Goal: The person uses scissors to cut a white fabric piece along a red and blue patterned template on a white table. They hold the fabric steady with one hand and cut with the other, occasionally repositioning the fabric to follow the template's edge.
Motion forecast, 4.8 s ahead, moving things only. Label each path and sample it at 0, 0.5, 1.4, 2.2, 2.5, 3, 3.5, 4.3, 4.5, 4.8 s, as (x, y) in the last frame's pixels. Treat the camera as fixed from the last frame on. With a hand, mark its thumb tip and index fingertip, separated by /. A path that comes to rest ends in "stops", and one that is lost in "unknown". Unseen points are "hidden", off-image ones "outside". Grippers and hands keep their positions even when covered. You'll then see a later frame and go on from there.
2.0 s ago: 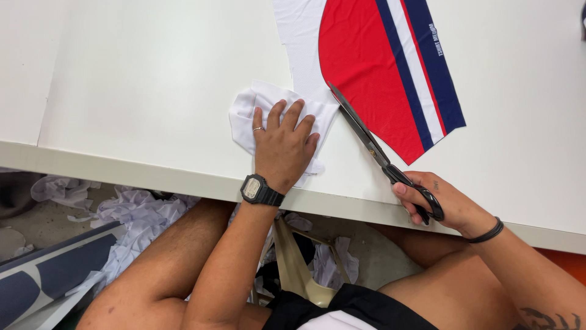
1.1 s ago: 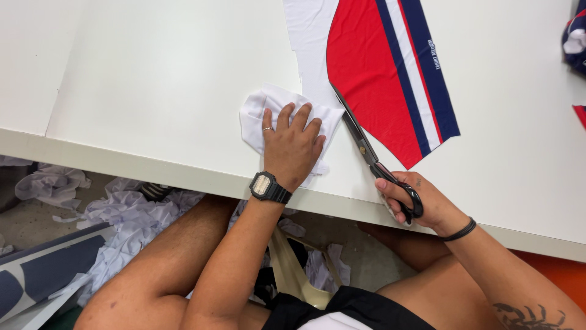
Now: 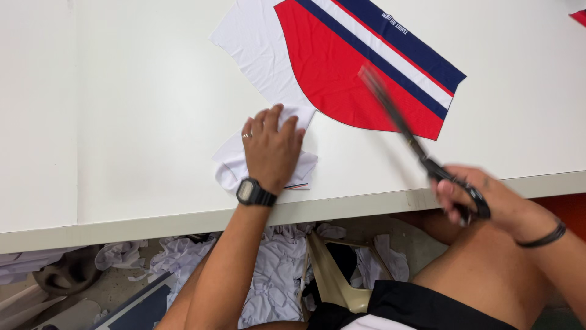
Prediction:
black-handled scissors: (417, 148) (365, 169) (364, 156) (354, 151) (347, 146) (340, 149) (328, 137) (315, 140) (310, 133) (306, 130)
white fabric piece: (282, 105) (278, 109) (277, 110) (278, 103) (278, 103) (277, 104) (275, 101) stops
right hand: (435, 181)/(436, 190) (387, 198)/(403, 219) (378, 183)/(397, 200) (377, 174)/(387, 197) (367, 167)/(380, 191) (355, 173)/(372, 196) (343, 159)/(353, 182) (324, 160)/(337, 186) (319, 151)/(329, 178) (314, 145)/(324, 172)

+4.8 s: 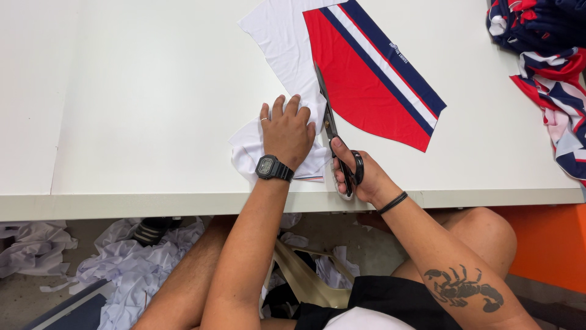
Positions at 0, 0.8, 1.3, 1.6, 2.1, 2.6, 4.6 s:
black-handled scissors: (329, 125) (327, 122) (325, 111) (323, 111) (320, 101) (319, 95) (322, 70)
right hand: (336, 138)/(338, 165) (331, 136)/(334, 162) (327, 123)/(330, 152) (323, 122)/(328, 150) (324, 111)/(327, 140) (322, 104)/(326, 133) (327, 78)/(335, 108)

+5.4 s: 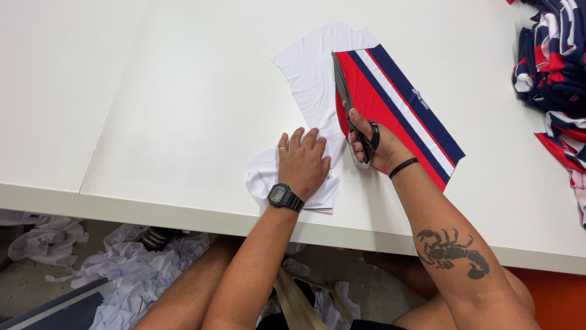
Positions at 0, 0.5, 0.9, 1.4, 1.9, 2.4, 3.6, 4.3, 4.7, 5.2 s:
black-handled scissors: (346, 104) (346, 104) (344, 95) (400, 146) (474, 186) (473, 119) (370, 222) (368, 219) (369, 212) (368, 202)
red, navy and white striped fabric panel: (395, 114) (395, 114) (395, 114) (384, 121) (397, 147) (449, 135) (421, 133) stops
white fabric piece: (315, 122) (314, 120) (312, 122) (295, 118) (252, 58) (307, 164) (298, 177) stops
left hand: (326, 159)/(322, 139) (326, 158)/(321, 139) (324, 159)/(320, 139) (298, 143)/(292, 143) (296, 70)/(296, 55) (345, 173)/(356, 154) (337, 177)/(339, 157) stops
right hand: (351, 108)/(355, 137) (346, 112)/(356, 135) (348, 102)/(354, 129) (396, 193)/(421, 186) (471, 222)/(490, 205) (493, 157)/(471, 170) (380, 255)/(370, 276) (376, 249)/(369, 270) (381, 240)/(370, 263) (381, 229)/(370, 252)

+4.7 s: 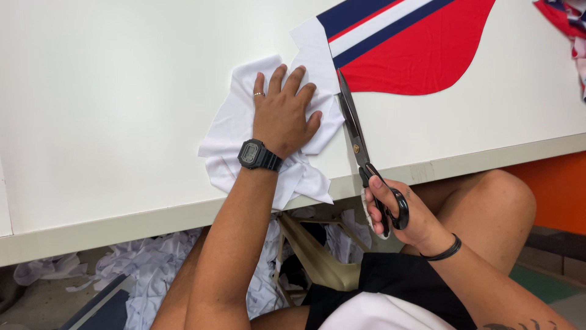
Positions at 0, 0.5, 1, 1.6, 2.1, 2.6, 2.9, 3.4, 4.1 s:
black-handled scissors: (358, 148) (355, 138) (353, 137) (349, 123) (346, 120) (345, 109) (344, 106) (342, 101) (350, 108)
right hand: (375, 177)/(368, 201) (374, 165)/(367, 190) (367, 165)/(365, 189) (369, 144)/(360, 172) (359, 143)/(359, 170) (362, 129)/(357, 157) (359, 127)/(356, 155) (359, 120)/(354, 151) (373, 127)/(365, 156)

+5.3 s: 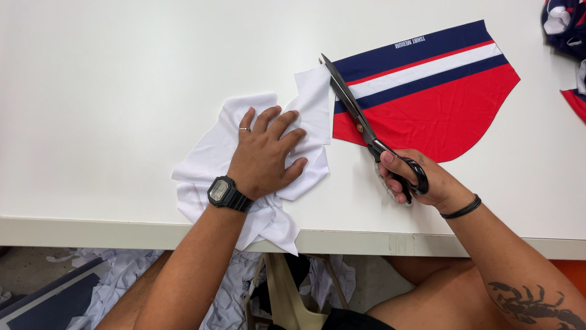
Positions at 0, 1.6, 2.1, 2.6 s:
black-handled scissors: (363, 129) (410, 117) hidden hidden
red, navy and white striped fabric panel: (423, 93) (400, 145) (540, 161) (540, 161)
right hand: (386, 151)/(386, 178) (434, 153)/(438, 143) unknown

